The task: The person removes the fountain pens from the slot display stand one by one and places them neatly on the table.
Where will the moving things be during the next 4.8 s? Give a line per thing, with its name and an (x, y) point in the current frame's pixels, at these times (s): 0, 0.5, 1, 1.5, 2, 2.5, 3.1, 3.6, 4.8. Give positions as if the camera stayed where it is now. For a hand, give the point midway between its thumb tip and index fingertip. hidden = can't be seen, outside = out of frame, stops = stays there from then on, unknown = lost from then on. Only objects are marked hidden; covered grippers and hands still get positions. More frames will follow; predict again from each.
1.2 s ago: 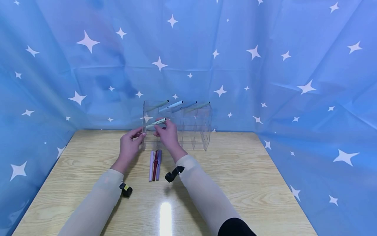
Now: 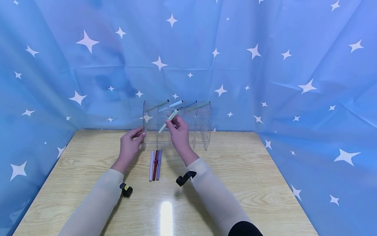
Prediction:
pale green fountain pen: (168, 121) (169, 129) (169, 134) (169, 141) (167, 148) (166, 155) (165, 159) (165, 163) (164, 164)
right hand: (170, 118) (170, 125) (170, 130) (170, 136) (169, 143) (168, 150) (168, 154) (167, 156) (164, 160)

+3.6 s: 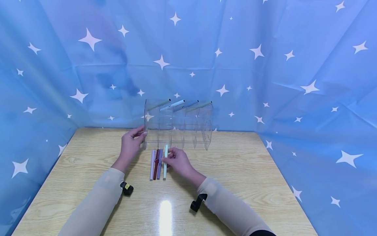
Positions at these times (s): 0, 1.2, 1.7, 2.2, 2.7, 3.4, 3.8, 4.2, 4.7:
right hand: (168, 156) (165, 159) (164, 160) (165, 161) (166, 161) (167, 159) (180, 143) (201, 126) (211, 111)

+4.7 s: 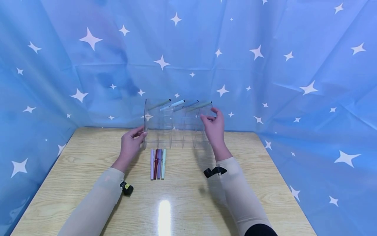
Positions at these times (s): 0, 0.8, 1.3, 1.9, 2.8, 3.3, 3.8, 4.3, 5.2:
teal fountain pen: (199, 107) (198, 106) (197, 106) (196, 106) (212, 101) (212, 106) (202, 118) (197, 126) (183, 144)
right hand: (211, 111) (205, 106) (202, 106) (201, 106) (216, 100) (216, 103) (205, 116) (199, 125) (187, 140)

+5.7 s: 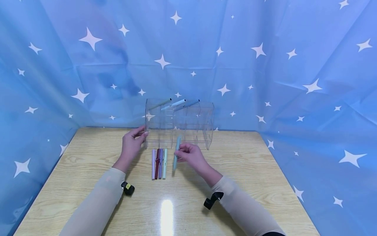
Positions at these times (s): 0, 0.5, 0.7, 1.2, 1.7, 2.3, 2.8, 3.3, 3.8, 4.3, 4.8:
teal fountain pen: (177, 153) (172, 160) (171, 161) (170, 163) stops
right hand: (180, 151) (175, 158) (174, 158) (173, 160) (172, 161) (171, 161) (172, 160) (172, 159) (174, 158) (179, 151) (182, 145)

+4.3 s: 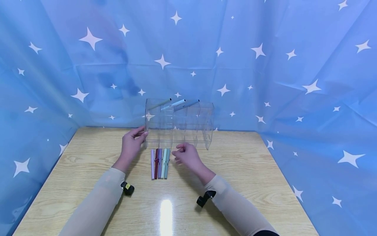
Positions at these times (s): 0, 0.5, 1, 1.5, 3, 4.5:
blue fountain pen: (187, 106) (187, 106) (187, 106) (187, 106) (186, 105) (198, 99)
right hand: (178, 151) (181, 145) (188, 134) (199, 116) (190, 105) (201, 98)

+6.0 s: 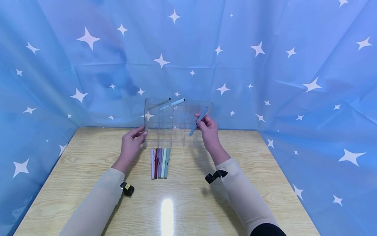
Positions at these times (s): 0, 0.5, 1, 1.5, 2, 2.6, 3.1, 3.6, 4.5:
blue fountain pen: (198, 121) (193, 131) (188, 141) (183, 148) (177, 156) (174, 161) (173, 163) stops
right hand: (200, 117) (195, 129) (191, 137) (185, 144) (180, 153) (178, 157) stops

